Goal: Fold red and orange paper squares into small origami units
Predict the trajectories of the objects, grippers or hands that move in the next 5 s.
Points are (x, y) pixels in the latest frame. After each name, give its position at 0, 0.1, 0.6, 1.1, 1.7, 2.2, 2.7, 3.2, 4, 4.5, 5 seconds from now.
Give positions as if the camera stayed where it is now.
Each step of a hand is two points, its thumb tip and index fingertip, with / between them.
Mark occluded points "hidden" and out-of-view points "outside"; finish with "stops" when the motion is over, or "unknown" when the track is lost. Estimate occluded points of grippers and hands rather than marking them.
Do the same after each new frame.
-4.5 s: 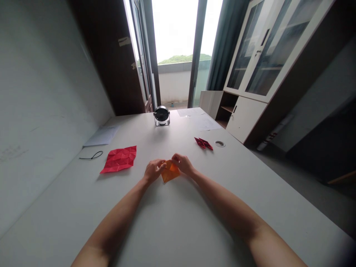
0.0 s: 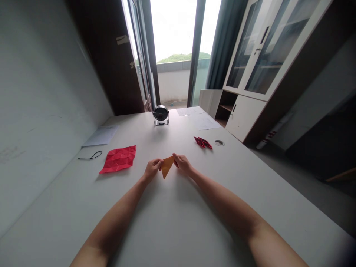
orange origami paper: (166, 166) (168, 166) (165, 157) (164, 160) (166, 160) (170, 164) (168, 164) (166, 162) (169, 169) (170, 164) (168, 164)
right hand: (174, 154)/(177, 165) (174, 153)/(177, 164) (167, 165)/(169, 169) (167, 164)/(171, 168) (169, 160)/(170, 165) (171, 164)/(170, 165) (172, 160)/(169, 159) (171, 157)/(170, 158) (168, 161)/(168, 163) (171, 156)/(172, 160) (170, 157)/(171, 160)

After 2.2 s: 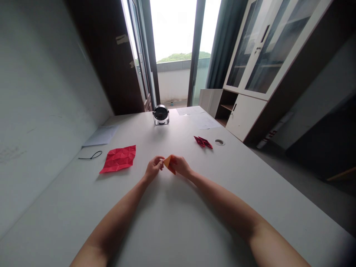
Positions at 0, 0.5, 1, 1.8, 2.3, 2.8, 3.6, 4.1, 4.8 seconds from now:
left hand: (164, 161)/(164, 160) (166, 164)/(167, 158) (163, 160)/(164, 159) (167, 164)/(167, 164) (166, 163)/(166, 164) (168, 164)/(170, 161) (166, 165)/(165, 168) (166, 164)/(165, 167) (162, 160)/(163, 162)
right hand: (171, 163)/(170, 164) (172, 160)/(170, 158) (171, 157)/(170, 158) (168, 160)/(168, 163) (171, 156)/(172, 159) (170, 157)/(171, 159) (171, 159)/(171, 162) stops

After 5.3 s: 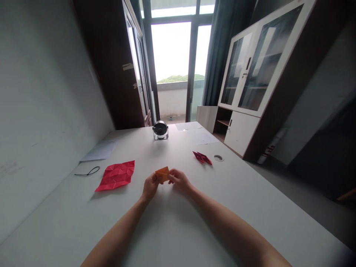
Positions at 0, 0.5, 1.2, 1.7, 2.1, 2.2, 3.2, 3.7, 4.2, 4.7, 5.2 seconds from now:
orange origami paper: (162, 174) (162, 176) (161, 178) (159, 179) (160, 179) (160, 179) (164, 177) (165, 179) (166, 180) (166, 182) (164, 185)
right hand: (168, 176)/(168, 176) (167, 179)/(166, 174) (168, 176)/(167, 171) (166, 183)/(162, 178) (167, 182)/(164, 180) (167, 182)/(164, 180) (169, 176)/(170, 179) (170, 176)/(170, 177) (170, 174)/(167, 175) (168, 177)/(165, 178) (168, 179)/(168, 183)

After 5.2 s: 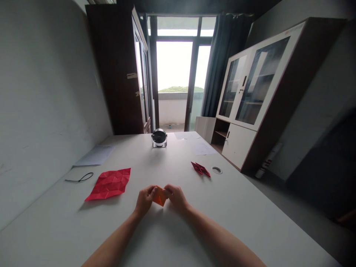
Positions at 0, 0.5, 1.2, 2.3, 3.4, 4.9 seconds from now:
orange origami paper: (160, 197) (160, 196) (161, 196) (162, 188) (160, 190) (161, 193)

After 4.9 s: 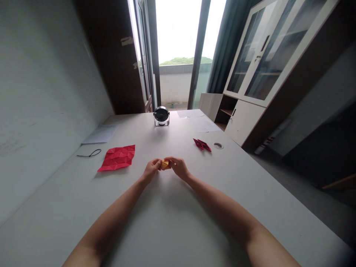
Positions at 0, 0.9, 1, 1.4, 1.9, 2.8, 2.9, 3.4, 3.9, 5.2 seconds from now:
orange origami paper: (165, 165) (164, 163) (163, 164) (164, 164) (165, 166) (161, 160) (163, 161) (162, 162) (161, 163) (158, 161)
left hand: (163, 161)/(165, 164) (162, 161)/(163, 162) (163, 161)/(163, 162) (163, 162)/(163, 162) (163, 163)/(164, 163) (153, 157)/(154, 158) (155, 158)/(156, 159) (162, 162)/(162, 163) (164, 163)/(162, 168) (154, 157)/(155, 166)
right hand: (169, 161)/(164, 161) (163, 167)/(164, 168) (163, 167)/(164, 169) (167, 162)/(167, 164) (167, 162)/(166, 164) (167, 164)/(167, 156) (165, 167)/(164, 157) (166, 163)/(167, 166) (163, 168)/(166, 170) (169, 159)/(167, 163)

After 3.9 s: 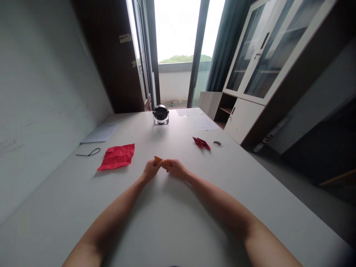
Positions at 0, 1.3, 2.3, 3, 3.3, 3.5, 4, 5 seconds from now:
orange origami paper: (160, 161) (158, 159) (162, 157) (195, 143) stops
creased red paper square: (117, 156) (117, 156) (117, 156) (117, 156) (117, 156) (117, 157) (151, 153) (168, 163)
left hand: (164, 162)/(162, 166) (153, 156)/(154, 164) (151, 156)/(153, 159) (151, 157)/(152, 159) (147, 156)/(148, 156) (138, 153)/(138, 152) (164, 168)/(165, 164) (161, 166)/(161, 155)
right hand: (163, 166)/(166, 169) (169, 158)/(167, 162) (173, 158)/(172, 158) (197, 149)/(197, 146) (196, 147)/(196, 146) (195, 148)/(194, 146) (183, 153)/(181, 153) (167, 170)/(165, 156)

